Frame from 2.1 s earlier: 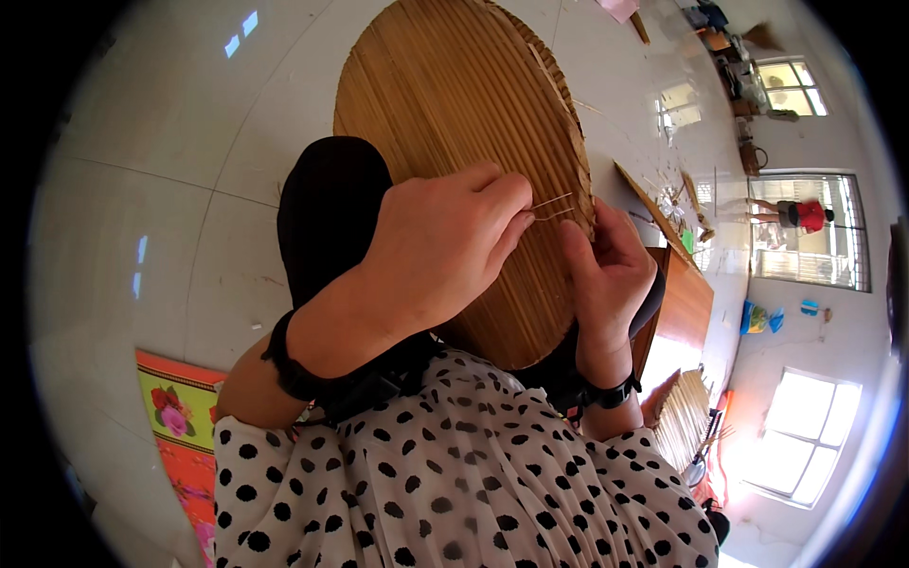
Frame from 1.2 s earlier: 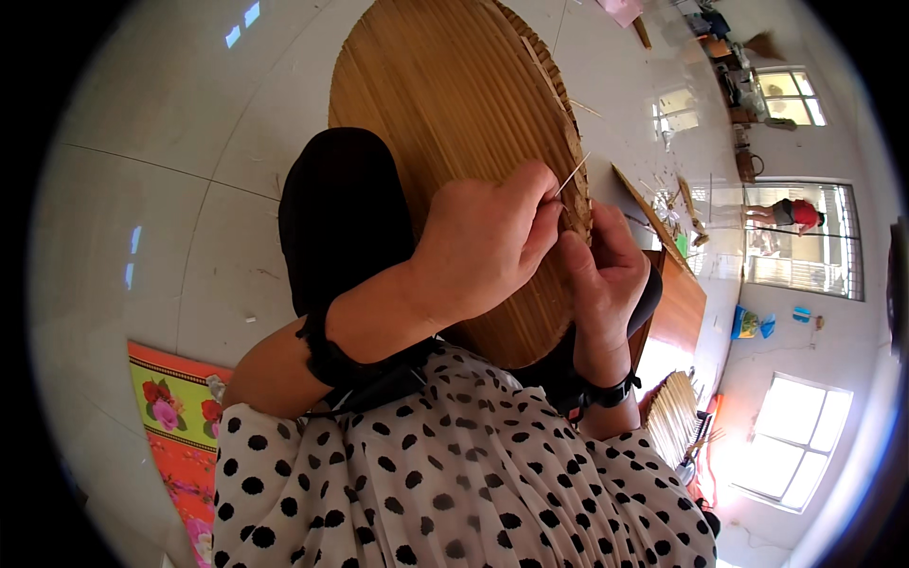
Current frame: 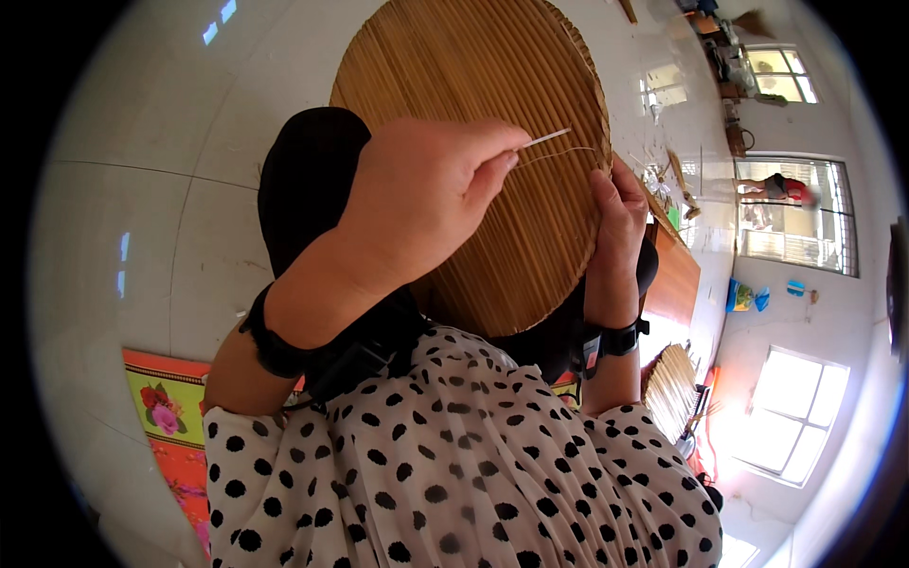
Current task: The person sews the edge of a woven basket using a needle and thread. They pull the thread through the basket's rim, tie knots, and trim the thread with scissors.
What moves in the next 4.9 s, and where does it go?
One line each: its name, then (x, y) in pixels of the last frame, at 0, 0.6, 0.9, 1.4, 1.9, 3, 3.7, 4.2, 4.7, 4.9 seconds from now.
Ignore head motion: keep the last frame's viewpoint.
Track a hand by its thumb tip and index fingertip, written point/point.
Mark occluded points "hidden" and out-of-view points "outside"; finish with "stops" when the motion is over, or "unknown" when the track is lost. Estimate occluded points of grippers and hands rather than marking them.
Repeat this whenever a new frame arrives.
round woven stalk tray: (494, 185) (461, 121) (460, 118) (458, 119) (457, 115) (371, 205) (430, 177) (437, 163) (418, 150) (417, 158)
metal sewing needle: (548, 136) (565, 163) (564, 158) (560, 160) (558, 164) (322, 349) (483, 254) (509, 243) (493, 245) (486, 246)
white thread: (554, 155) (565, 160) (567, 162) (564, 164) (560, 171) hidden (477, 281) (508, 256) (492, 260) (484, 262)
left hand: (501, 157)/(514, 143) (522, 178)/(532, 166) (520, 175)/(531, 163) (517, 176)/(528, 164) (506, 181)/(520, 168) (283, 406)/(320, 360) (406, 299)/(446, 267) (432, 280)/(447, 260) (414, 286)/(427, 269) (412, 282)/(423, 270)
right hand: (591, 172)/(592, 147) (574, 191)/(578, 163) (572, 194)/(575, 163) (569, 198)/(573, 163) (563, 204)/(568, 168) (459, 390)/(430, 302) (501, 333)/(506, 215) (526, 269)/(535, 205) (516, 271)/(522, 207) (507, 275)/(514, 212)

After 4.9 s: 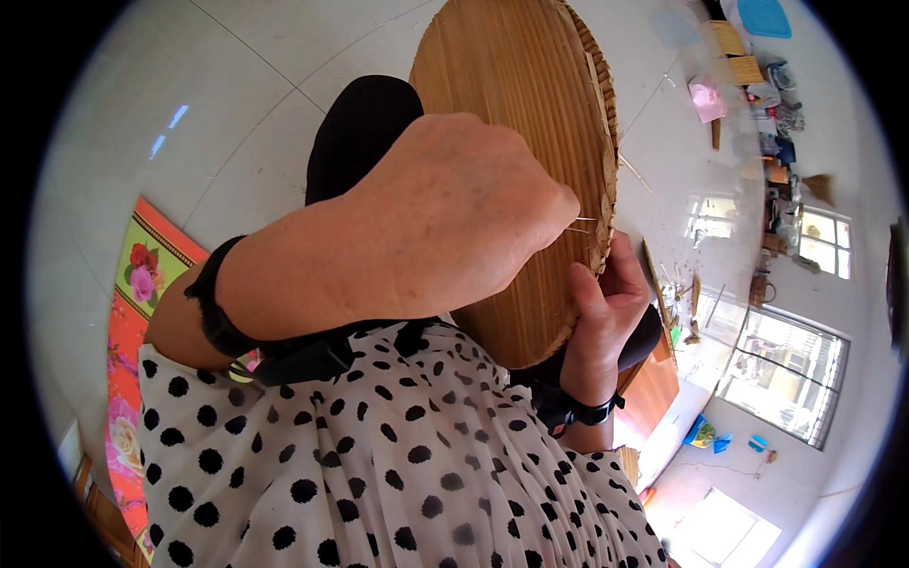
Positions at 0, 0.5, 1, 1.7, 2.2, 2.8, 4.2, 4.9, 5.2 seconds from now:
round woven stalk tray: (540, 148) (544, 149) (544, 148) (546, 132) (543, 136) (499, 149) (540, 138) (543, 153) (544, 154)
metal sewing needle: (585, 219) (592, 223) (591, 225) (596, 227) (562, 226) (517, 225) (619, 189) (608, 226) (609, 230)
white thread: (578, 230) (585, 232) (585, 235) (592, 239) (553, 241) (500, 246) (594, 224) (610, 232) (610, 235)
left hand: (514, 221)/(529, 215) (517, 227)/(532, 219) (511, 229)/(530, 220) (515, 234)/(516, 233) (484, 241)/(492, 237) (454, 228)/(496, 218) (566, 204)/(580, 193) (550, 238)/(566, 227) (553, 241)/(567, 232)
right hand: (566, 269)/(591, 223) (569, 272)/(594, 225) (571, 274)/(595, 227) (570, 280)/(595, 230) (549, 289)/(582, 230) (512, 289)/(540, 224) (609, 236)/(619, 233) (622, 241)/(628, 237) (619, 245)/(627, 241)

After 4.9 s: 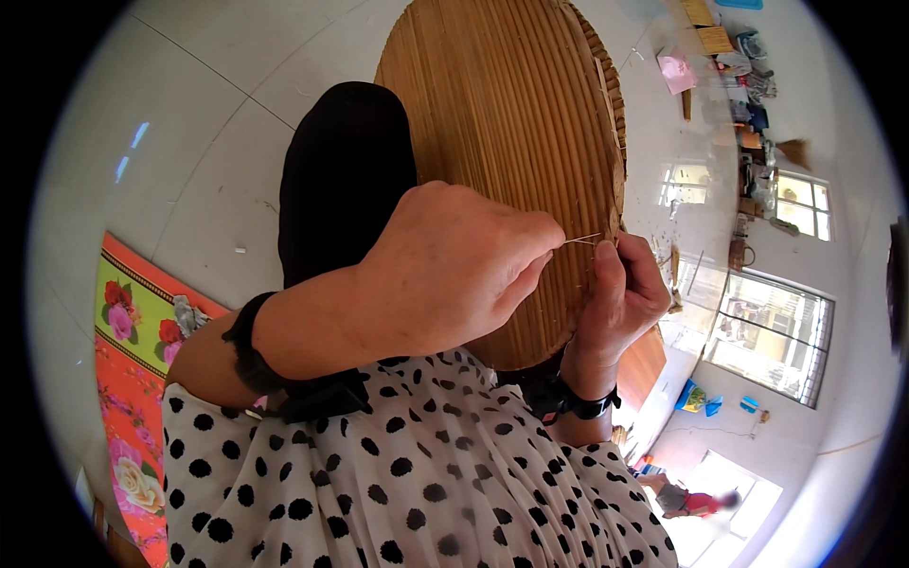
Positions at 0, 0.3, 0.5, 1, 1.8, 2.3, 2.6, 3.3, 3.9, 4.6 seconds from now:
round woven stalk tray: (508, 156) (509, 157) (508, 159) (507, 139) (487, 158) (536, 168) (524, 173) (501, 167) stops
metal sewing needle: (582, 237) (583, 240) (582, 242) (587, 253) (436, 271) (473, 280) (461, 289) (438, 291) (445, 286) (439, 282)
white thread: (584, 243) (584, 246) (583, 249) (538, 258) (436, 279) (474, 291) (461, 298) hidden hidden (446, 294)
left hand: (522, 254)/(538, 241) (525, 256)/(539, 245) (521, 257)/(537, 249) (514, 260)/(526, 259) (378, 299)/(423, 278) (422, 307)/(485, 268) (406, 321)/(473, 275) (386, 324)/(429, 293) (409, 306)/(442, 281) (399, 311)/(418, 295)
right hand: (596, 244)/(603, 238) (593, 248)/(602, 242) (593, 249)/(602, 244) (575, 259)/(587, 251) (496, 333)/(512, 258) (524, 333)/(540, 262) (515, 340)/(531, 266) (491, 342)/(514, 279) (490, 341)/(508, 271) (490, 332)/(506, 265)

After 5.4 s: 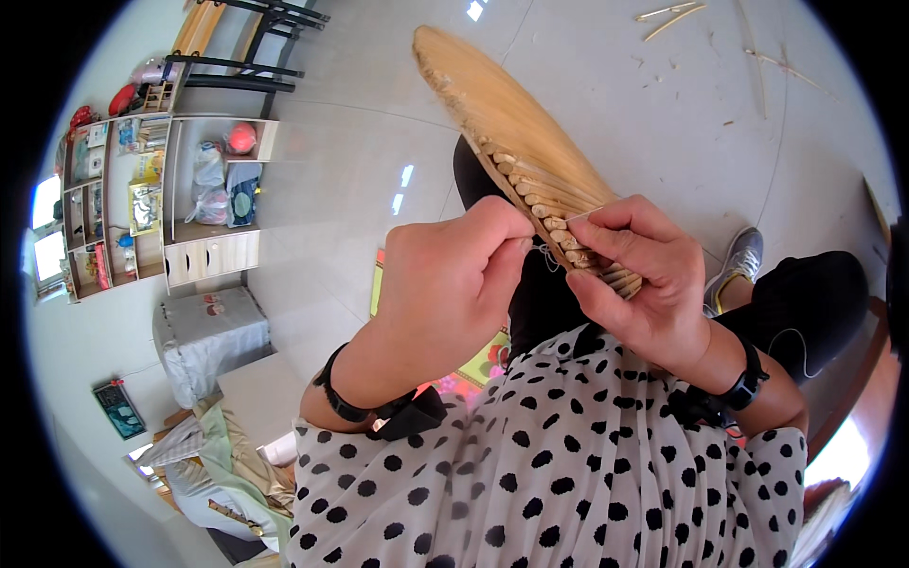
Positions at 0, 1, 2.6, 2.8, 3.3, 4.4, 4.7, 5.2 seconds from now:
round woven stalk tray: (523, 153) (583, 160) (752, 105) (768, 148) (756, 162) (733, 230) (738, 227) (759, 183)
metal sewing needle: (537, 244) (580, 139) hidden hidden hidden hidden hidden (706, 122)
white thread: (548, 258) (560, 216) hidden hidden hidden hidden hidden (788, 162)
left hand: (511, 238)/(513, 234) (427, 57)/outside (731, 48)/(703, 29) (765, 137)/(743, 108) (755, 322)/(778, 257) (755, 165)/(754, 160) (742, 170)/(739, 166) (666, 111)/(661, 108)
right hand: (575, 279)/(575, 226) (627, 192)/(628, 155) (802, 82)/(810, 66) (799, 101)/(809, 88) (797, 159)/(814, 170) (780, 193)/(791, 228) (777, 195)/(787, 230) (818, 202)/(819, 241)

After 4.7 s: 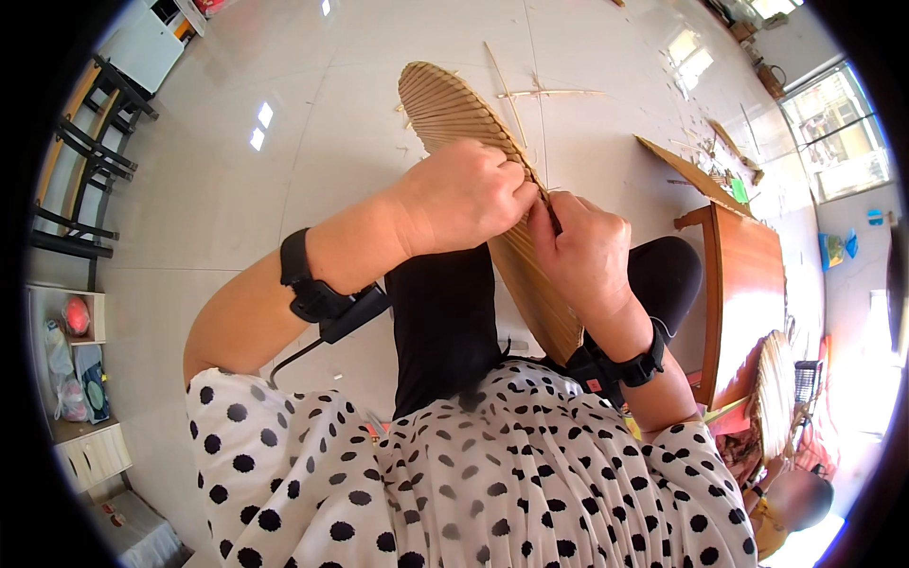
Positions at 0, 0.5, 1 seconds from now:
round woven stalk tray: (514, 244) (519, 204) (513, 184)
white thread: hidden (522, 177) (416, 242)
left hand: (500, 202)/(496, 200) (421, 190)/(415, 190) (275, 305)/(275, 307)
right hand: (536, 203)/(556, 223) (574, 186)/(589, 212) (542, 202)/(560, 224)

